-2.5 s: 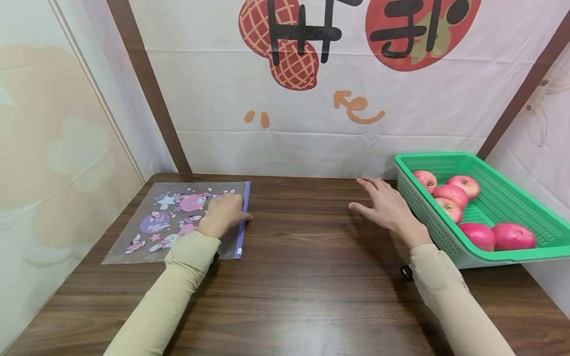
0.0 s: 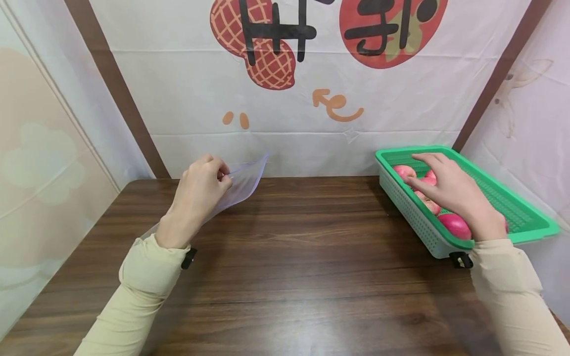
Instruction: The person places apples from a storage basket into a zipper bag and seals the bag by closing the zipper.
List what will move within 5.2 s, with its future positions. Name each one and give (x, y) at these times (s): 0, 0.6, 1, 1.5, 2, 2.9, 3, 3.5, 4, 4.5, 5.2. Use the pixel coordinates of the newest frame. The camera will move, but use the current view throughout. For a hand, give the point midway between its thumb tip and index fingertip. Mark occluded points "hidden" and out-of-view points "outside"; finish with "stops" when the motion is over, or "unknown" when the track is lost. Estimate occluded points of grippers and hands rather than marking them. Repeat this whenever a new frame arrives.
clear zipper bag with cartoon print: (224, 194) (228, 199) (230, 200) (230, 202) (229, 202) (234, 204) (235, 204) (243, 203) (243, 209) (235, 216) (228, 217)
deep pink-red apple: (454, 226) (454, 226) (454, 226) (450, 222) (447, 212) (362, 142) (349, 141) (297, 156) (281, 166) (275, 164) (268, 163)
left hand: (212, 178) (216, 182) (218, 184) (220, 185) (219, 185) (224, 184) (226, 184) (232, 182) (240, 180) (248, 172) (255, 174)
right hand: (397, 169) (423, 195) (424, 206) (424, 216) (426, 213) (347, 144) (335, 144) (281, 159) (266, 170) (260, 167) (254, 164)

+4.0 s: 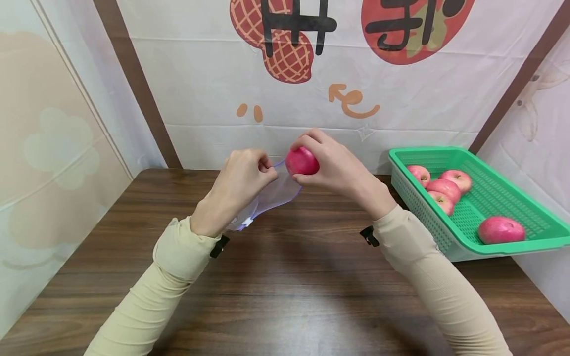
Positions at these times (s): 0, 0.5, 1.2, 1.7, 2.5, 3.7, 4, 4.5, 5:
clear zipper bag with cartoon print: (258, 204) (250, 210) (244, 211) (255, 207) stops
deep pink-red apple: (303, 162) (296, 160) (289, 158) (242, 236) (232, 245) stops
left hand: (255, 175) (264, 166) (271, 168) (255, 152) (252, 161) stops
right hand: (282, 165) (276, 162) (270, 158) (275, 147) (367, 137) (432, 158) (445, 167) (462, 186) (467, 205)

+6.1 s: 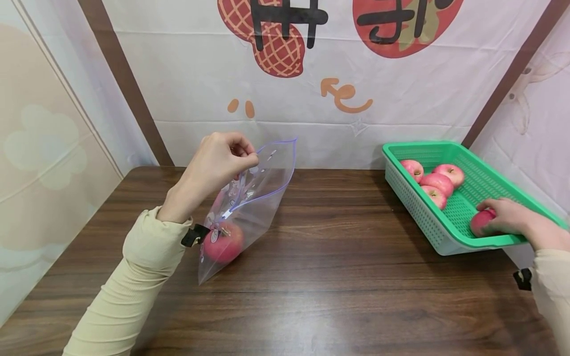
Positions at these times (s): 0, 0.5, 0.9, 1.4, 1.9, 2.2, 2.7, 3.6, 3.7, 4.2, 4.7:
deep pink-red apple: hidden hidden (486, 223) (486, 220) (484, 199) (480, 182) (468, 156) (394, 130) (383, 128) (335, 124) (295, 130)

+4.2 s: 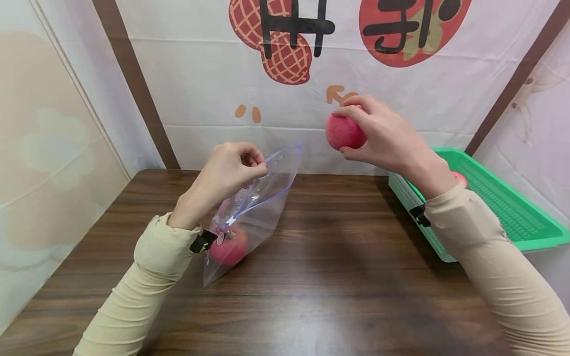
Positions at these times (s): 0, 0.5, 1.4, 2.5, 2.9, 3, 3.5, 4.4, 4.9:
clear zipper bag with cartoon print: (249, 211) (250, 212) (250, 213) (238, 204) stops
deep pink-red apple: (346, 132) (309, 137) (291, 150) (220, 204) stops
left hand: (250, 170) (252, 169) (250, 155) (236, 149) (236, 152) (237, 152) (238, 155) stops
right hand: (326, 136) (289, 140) (273, 152) (258, 148) (295, 140) (304, 140) (335, 141) (379, 139) (402, 147)

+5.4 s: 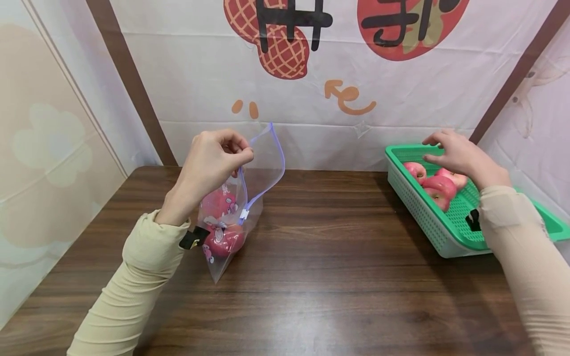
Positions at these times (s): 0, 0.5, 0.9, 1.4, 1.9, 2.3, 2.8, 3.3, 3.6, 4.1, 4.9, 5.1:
light pink-red apple: (439, 187) (439, 187) (439, 187) (437, 185) (436, 186) (437, 186) (438, 187) (440, 187) (439, 186) (440, 172) (408, 140) (397, 138)
right hand: (412, 152) (418, 164) (418, 175) (422, 180) (424, 183) (424, 183) (423, 185) (425, 186) (426, 183) (428, 167) (393, 138) (382, 136)

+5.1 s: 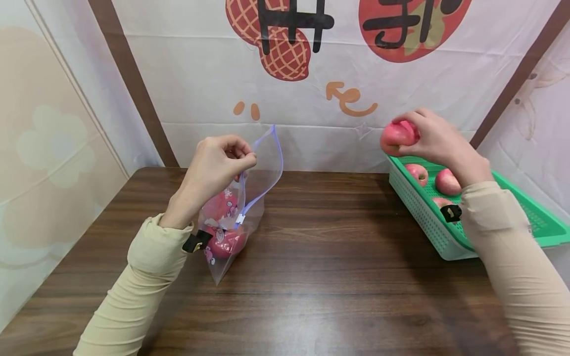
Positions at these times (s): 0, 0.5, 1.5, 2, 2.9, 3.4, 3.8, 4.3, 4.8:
light pink-red apple: (399, 138) (376, 133) (334, 132) (306, 135) (271, 150) (246, 206) stops
right hand: (384, 137) (360, 134) (320, 134) (293, 135) (252, 152) (268, 145) (297, 139) (320, 140) (348, 145)

